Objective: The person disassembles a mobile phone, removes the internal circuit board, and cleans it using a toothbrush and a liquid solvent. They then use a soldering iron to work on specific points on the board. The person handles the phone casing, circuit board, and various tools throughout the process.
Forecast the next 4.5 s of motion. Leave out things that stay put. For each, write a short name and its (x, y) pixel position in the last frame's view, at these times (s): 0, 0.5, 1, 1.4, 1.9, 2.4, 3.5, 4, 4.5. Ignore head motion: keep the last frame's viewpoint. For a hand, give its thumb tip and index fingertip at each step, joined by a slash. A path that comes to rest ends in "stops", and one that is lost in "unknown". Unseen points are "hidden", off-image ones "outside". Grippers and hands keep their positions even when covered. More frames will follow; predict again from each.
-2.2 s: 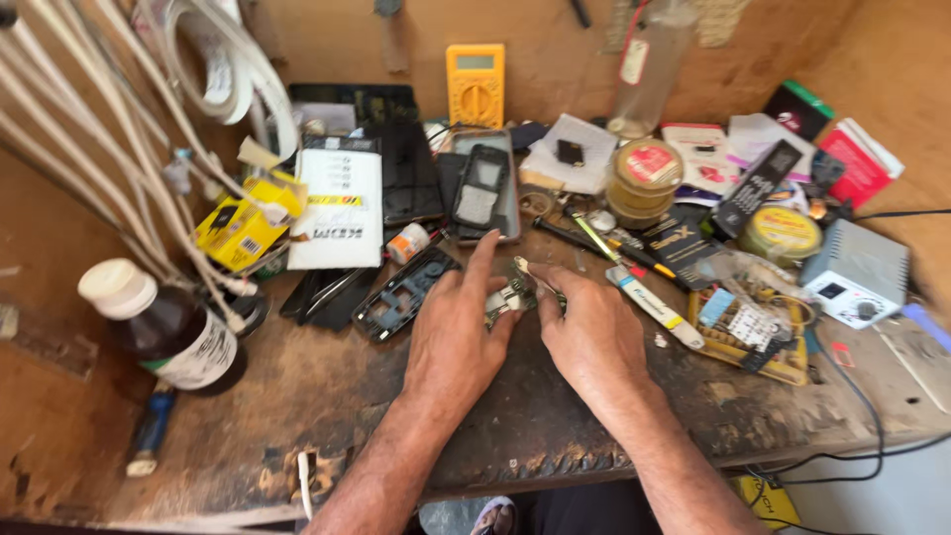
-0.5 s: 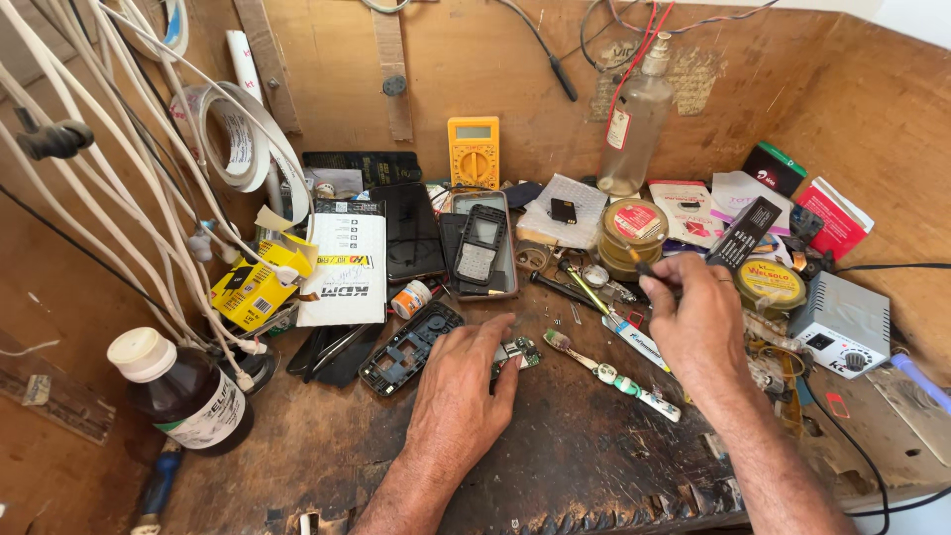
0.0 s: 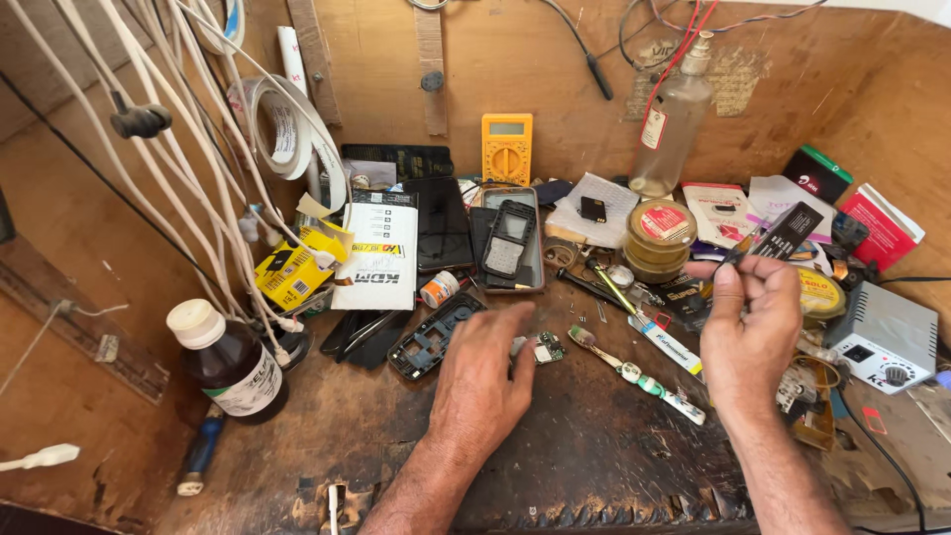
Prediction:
green phone circuit board: (535, 351) (535, 351) (535, 351) (535, 351) (535, 351) (535, 351) (535, 351) (553, 344) (552, 321)
black and yellow screwdriver: (728, 265) (574, 283) (620, 255) (577, 313) (551, 313) (543, 320) (637, 327) (630, 335) (626, 331)
small orange and white paste jar: (438, 290) (470, 286) (504, 283) (498, 290) (502, 297) (500, 298) (516, 308) (515, 290) (515, 290)
left hand: (528, 345)/(524, 304) (443, 302)/(440, 277) (507, 303)/(501, 263) (498, 310)/(494, 266) (496, 317)/(500, 272) (492, 317)/(497, 274) (525, 322)/(520, 284) (541, 359)/(535, 318) (539, 348)/(531, 294)
right hand: (725, 268)/(732, 266) (569, 301)/(576, 275) (617, 267)/(626, 252) (568, 318)/(573, 296) (529, 311)/(533, 298) (518, 319)/(521, 306) (629, 320)/(622, 307) (611, 334)/(613, 319) (609, 335)/(615, 320)

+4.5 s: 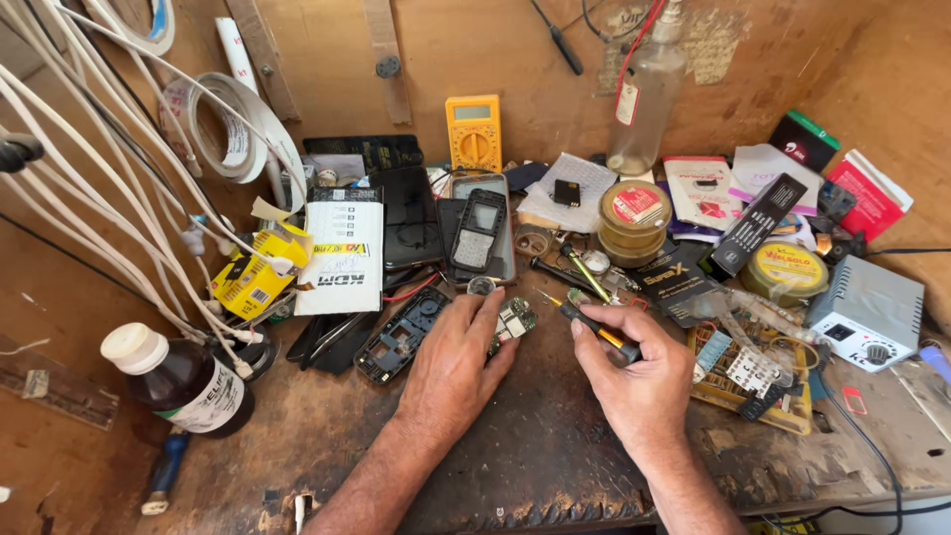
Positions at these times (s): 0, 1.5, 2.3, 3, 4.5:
green phone circuit board: (510, 322) (490, 310) stops
black and yellow screwdriver: (591, 325) (562, 329) (550, 335) (543, 326) (555, 331)
right hand: (579, 328)/(586, 312) (549, 331)/(553, 308) (548, 348)/(543, 321) (550, 347)/(547, 325) (552, 331)/(556, 321)

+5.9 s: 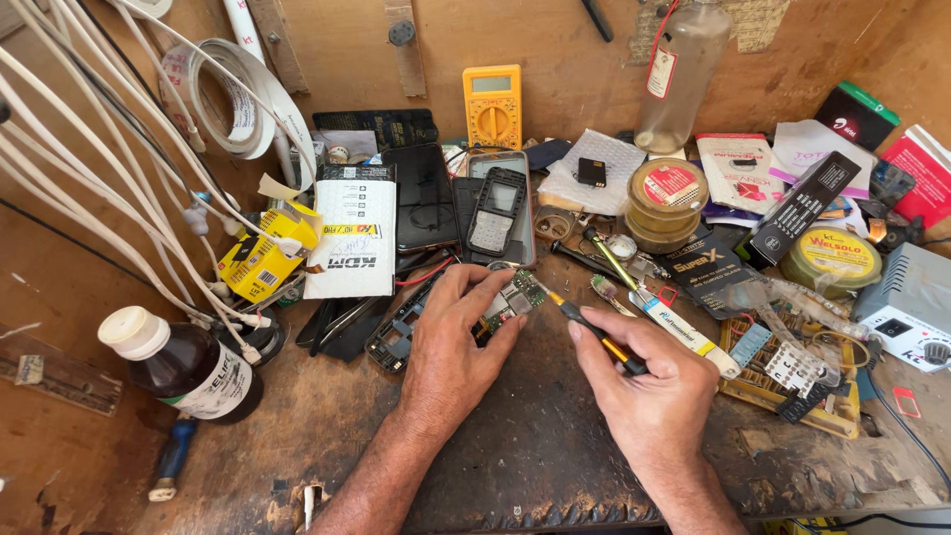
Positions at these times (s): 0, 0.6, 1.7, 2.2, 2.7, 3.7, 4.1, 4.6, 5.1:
green phone circuit board: (510, 302) (507, 303) (519, 329) (518, 338) stops
black and yellow screwdriver: (593, 328) (576, 331) (638, 309) (607, 324) (567, 329) (549, 316) (551, 315) (542, 312) (581, 313)
small orange and white paste jar: (502, 267) (502, 267) (502, 267) (502, 267) (501, 281) (502, 287) (507, 293) (510, 299) (494, 290)
left hand: (520, 322)/(507, 270) (516, 322)/(508, 271) (527, 349)/(518, 298) (521, 306)/(477, 265) (502, 298)/(490, 255) (493, 307)/(500, 268) (498, 310)/(503, 273) (502, 314)/(504, 266) (506, 304)/(486, 272)
right hand: (579, 331)/(590, 307) (571, 330)/(575, 319) (627, 313)/(649, 303) (593, 324)/(608, 303) (551, 328)/(559, 307) (533, 321)/(537, 297) (537, 326)/(542, 301) (559, 320)/(556, 317) (601, 317)/(596, 318)

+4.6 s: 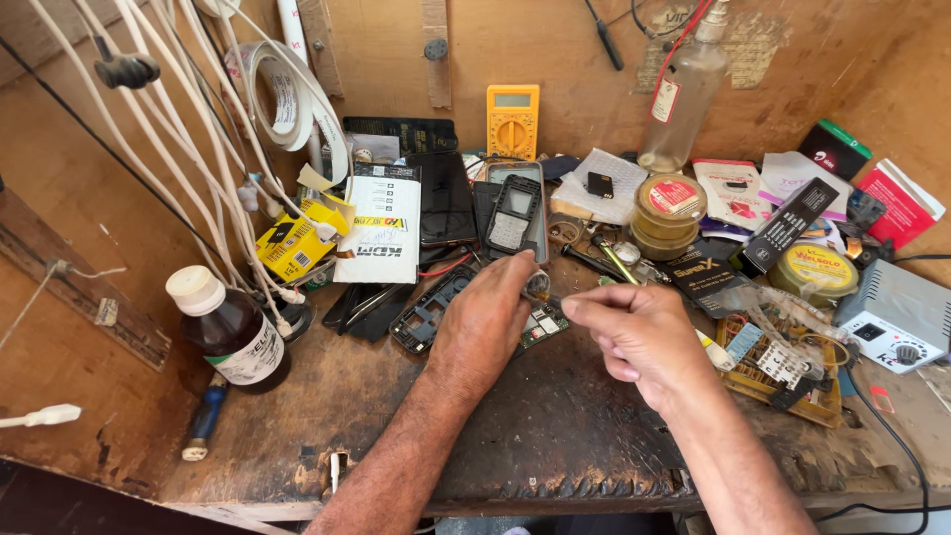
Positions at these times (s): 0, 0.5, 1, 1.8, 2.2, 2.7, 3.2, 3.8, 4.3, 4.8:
green phone circuit board: (536, 325) (536, 325) (536, 325) (543, 302) (534, 303) (528, 302) stops
black and yellow screwdriver: (559, 303) (593, 305) (608, 312) (621, 321) (616, 320) (607, 324) (603, 322) (584, 333) (583, 341) (579, 342)
small orange and white paste jar: (535, 285) (521, 277) (521, 263) stops
left hand: (522, 303)/(527, 259) (526, 294)/(509, 265) (544, 296)/(522, 264) (549, 321)/(533, 257) (548, 319)/(531, 273) (546, 319)/(531, 275) stops
right hand: (574, 311)/(570, 309) (612, 309)/(607, 311) (618, 318)/(611, 308) (610, 327)/(619, 301) (603, 327)/(611, 301) (594, 330)/(601, 305) (592, 327)/(597, 303) (576, 344)/(580, 319) (575, 354)/(574, 329) (573, 354)/(571, 333)

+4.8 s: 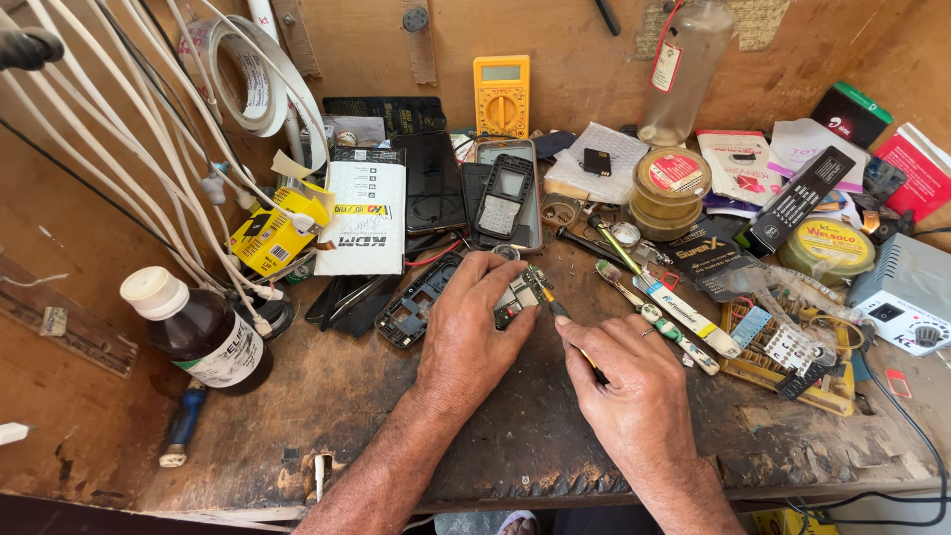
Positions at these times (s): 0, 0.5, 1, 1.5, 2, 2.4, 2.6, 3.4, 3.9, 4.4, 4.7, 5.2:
green phone circuit board: (514, 297) (515, 296) (517, 292) (518, 291) (517, 292) (518, 292) (520, 292) (525, 311) (527, 315) (498, 329) stops
black and yellow screwdriver: (572, 334) (590, 329) (600, 316) (599, 316) (600, 319) (602, 319) (613, 315) (619, 312) stops
left hand: (532, 312)/(520, 264) (532, 309)/(518, 261) (535, 308)/(521, 261) (533, 306)/(521, 260) (535, 306)/(521, 261) (534, 307)/(521, 261) (535, 308)/(521, 261) (540, 326)/(520, 272) (550, 323)/(524, 281) (680, 345)/(661, 255) (885, 408)/(841, 293) (896, 405)/(852, 317)
right hand: (566, 347)/(564, 326) (579, 334)/(587, 309) (585, 323)/(594, 295) (583, 322)/(591, 295) (587, 325)/(596, 300) (588, 324)/(597, 300) (603, 320)/(614, 295) (608, 316)/(625, 306) (606, 310)/(623, 306) (731, 312)/(760, 307) outside outside

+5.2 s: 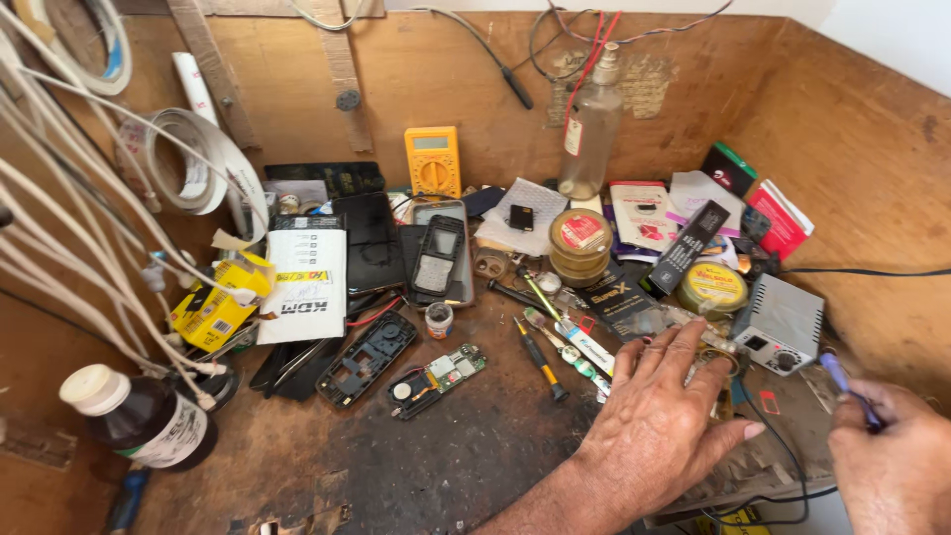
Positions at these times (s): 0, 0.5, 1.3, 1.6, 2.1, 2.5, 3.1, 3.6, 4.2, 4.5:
purple-handled soldering iron: (844, 383) (743, 366) (544, 332) (564, 351) (622, 336) (654, 329) (645, 330) (641, 331) stops
left hand: (755, 433)/(721, 359) (731, 408)/(703, 361) (541, 313)/(562, 320) (573, 344)/(581, 358) (535, 314)/(531, 310) (519, 262)/(525, 262) (527, 265)/(534, 265) (538, 267)/(529, 256) (531, 271)/(524, 254) (528, 252)/(515, 251)

